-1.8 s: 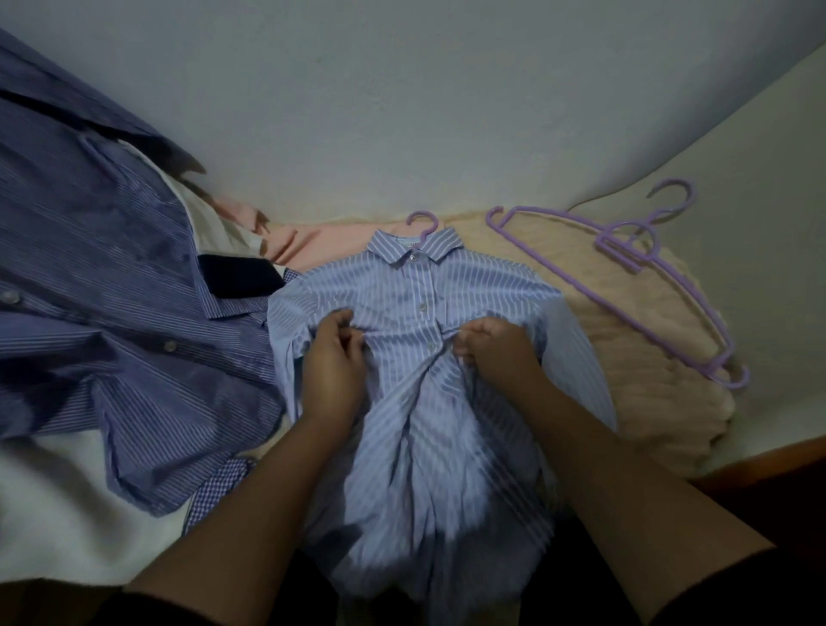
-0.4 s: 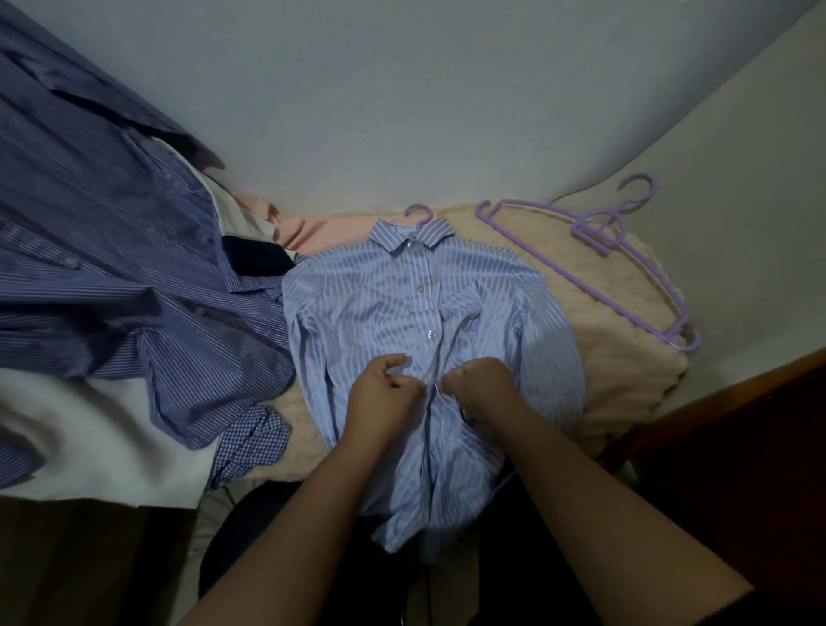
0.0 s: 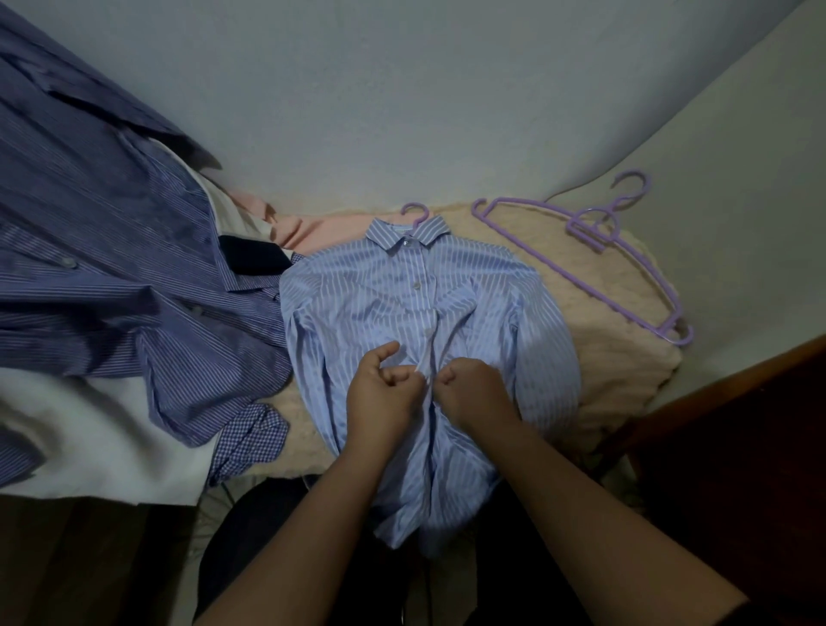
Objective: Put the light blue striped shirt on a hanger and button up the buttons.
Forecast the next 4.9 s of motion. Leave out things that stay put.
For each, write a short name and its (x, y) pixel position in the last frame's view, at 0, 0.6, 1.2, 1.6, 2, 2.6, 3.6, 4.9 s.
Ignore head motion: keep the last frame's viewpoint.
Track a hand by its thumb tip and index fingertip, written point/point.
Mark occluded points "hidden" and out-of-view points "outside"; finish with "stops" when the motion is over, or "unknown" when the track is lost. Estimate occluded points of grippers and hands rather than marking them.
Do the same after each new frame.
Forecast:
left hand: (418, 371)/(397, 341) (446, 393)/(402, 339) (414, 384)/(391, 359) (429, 390)/(398, 350) (418, 388)/(402, 365) (428, 385)/(408, 367) (420, 384)/(426, 394) (425, 383)/(422, 374)
right hand: (439, 377)/(446, 398) (430, 435)/(440, 409) (427, 475)/(439, 432) (438, 384)/(437, 395) (440, 389)/(432, 392) (436, 389)/(424, 366) (438, 389)/(426, 369) (439, 373)/(430, 368)

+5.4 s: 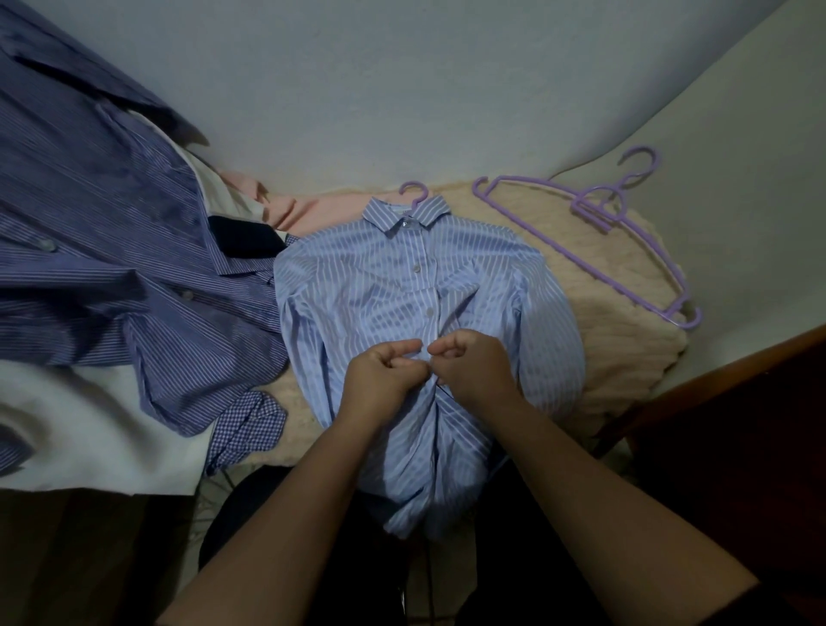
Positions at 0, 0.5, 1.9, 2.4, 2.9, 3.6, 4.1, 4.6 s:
light blue striped shirt: (429, 341) (429, 341) (428, 350) (435, 320) (423, 306) (432, 311) (431, 299) (430, 303)
left hand: (426, 368)/(422, 347) (424, 369)/(422, 352) (372, 355)/(364, 351) (324, 209)/(321, 210) (367, 256)/(361, 238) (413, 361)/(408, 345) (427, 315)/(406, 290) (420, 327)/(397, 296)
right hand: (435, 360)/(431, 353) (439, 364)/(461, 345) (485, 342)/(481, 334) (513, 218)/(507, 207) (475, 257)/(473, 228) (436, 365)/(436, 337) (446, 306)/(439, 297) (432, 321)/(428, 311)

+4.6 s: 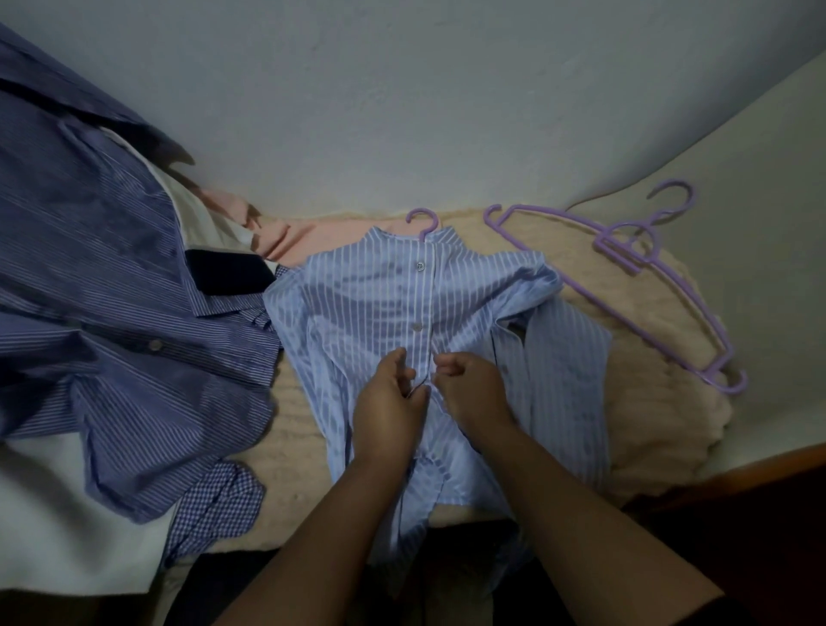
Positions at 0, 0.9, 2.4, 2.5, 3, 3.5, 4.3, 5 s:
light blue striped shirt: (435, 351) (435, 351) (437, 350) (436, 351) (436, 349) (435, 348) (437, 366) (440, 373)
left hand: (423, 381)/(398, 342) (422, 369)/(402, 345) (430, 376)/(421, 363) (426, 373)/(419, 362) (428, 374)/(415, 361) (429, 373)/(415, 361) (432, 431)/(411, 414) (424, 424)/(412, 405)
right hand: (436, 373)/(433, 359) (433, 370)/(431, 363) (443, 368)/(438, 355) (444, 370)/(439, 355) (441, 366)/(440, 352) (444, 375)/(436, 352) (463, 420)/(457, 399) (458, 422)/(449, 401)

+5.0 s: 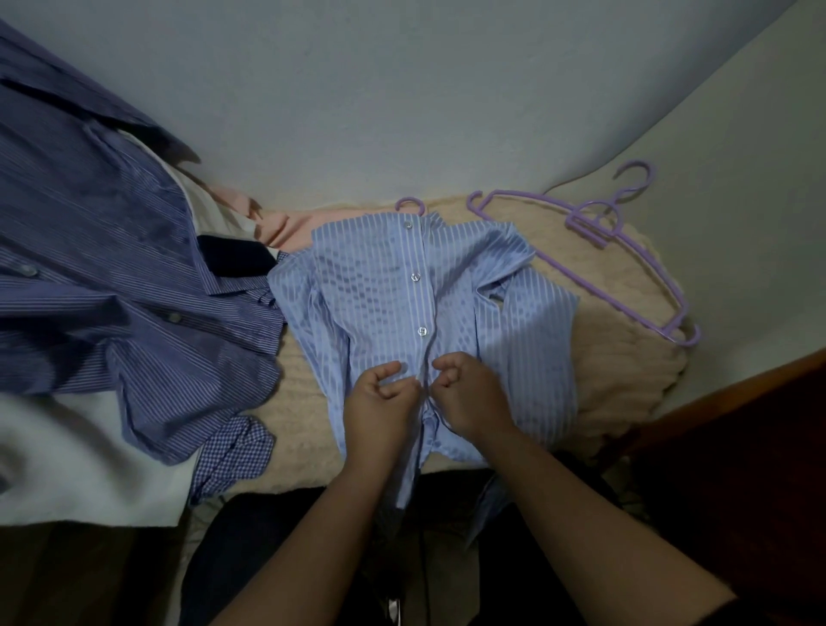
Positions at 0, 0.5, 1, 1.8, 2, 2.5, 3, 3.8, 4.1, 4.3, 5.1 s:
left hand: (413, 377)/(401, 362) (415, 380)/(405, 367) (413, 381)/(405, 373) (428, 399)/(408, 382) (427, 395)/(407, 379) (421, 393)/(404, 379) (432, 399)/(406, 384) (425, 397)/(411, 365) (431, 398)/(405, 369) (431, 399)/(402, 379) (419, 402)/(413, 388)
right hand: (444, 378)/(436, 362) (435, 382)/(434, 343) (434, 385)/(428, 331) (429, 382)/(436, 358) (434, 386)/(438, 365) (440, 393)/(437, 376) (433, 401)/(436, 379) (433, 391)/(435, 370) (439, 398)/(433, 373) (437, 400)/(434, 371) (440, 392)/(432, 374)

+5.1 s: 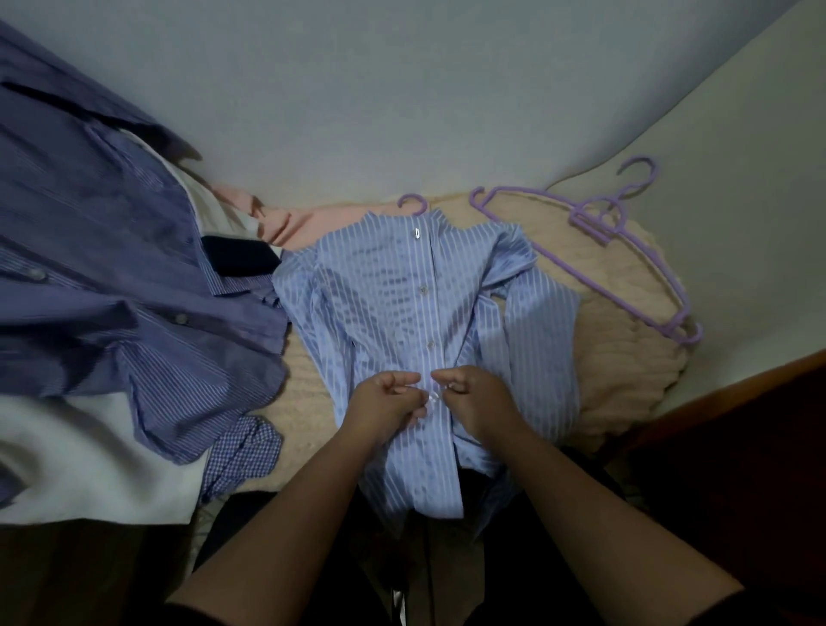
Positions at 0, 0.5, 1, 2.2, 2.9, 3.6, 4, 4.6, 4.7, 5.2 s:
light blue striped shirt: (427, 342) (423, 332) (417, 330) (430, 240) hidden hidden hidden hidden hidden hidden
purple plastic hanger: (414, 207) (414, 207) (410, 215) (429, 13) hidden hidden hidden hidden hidden hidden
left hand: (423, 398)/(417, 384) (393, 230)/(395, 223) (402, 222)/(367, 209) (380, 83)/(366, 19) unknown
right hand: (444, 388)/(435, 370) (448, 235)/(444, 224) (421, 223)/(421, 214) (429, 23)/outside unknown

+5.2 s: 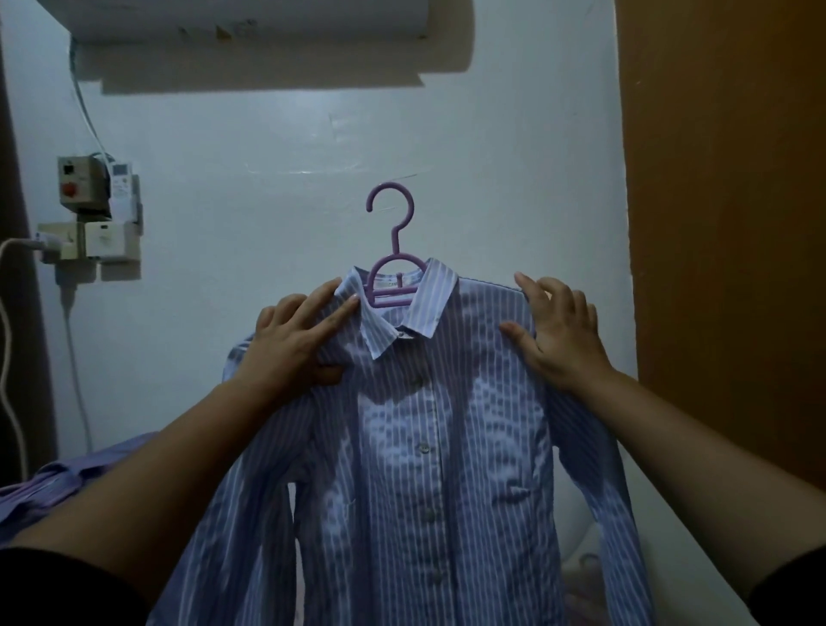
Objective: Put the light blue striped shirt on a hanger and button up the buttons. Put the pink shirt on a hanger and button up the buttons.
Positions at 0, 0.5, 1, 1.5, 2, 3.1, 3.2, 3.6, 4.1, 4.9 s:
light blue striped shirt: (423, 471) (413, 469) (397, 477) (276, 490) (116, 558) outside stops
purple plastic hanger: (396, 265) (395, 270) (384, 279) (255, 311) (6, 389) hidden hidden hidden hidden hidden
left hand: (336, 380)/(351, 296) (333, 385)/(350, 298) (310, 385)/(324, 307) (197, 413)/(199, 331) outside (165, 546)/(157, 516) (197, 563)/(193, 537) outside/(295, 621) outside outside
right hand: (506, 321)/(521, 271) (473, 374)/(495, 292) (449, 361)/(462, 287) (304, 378)/(329, 328) (133, 447)/(157, 403) (178, 538)/(195, 509) (208, 551)/(225, 525) outside outside outside

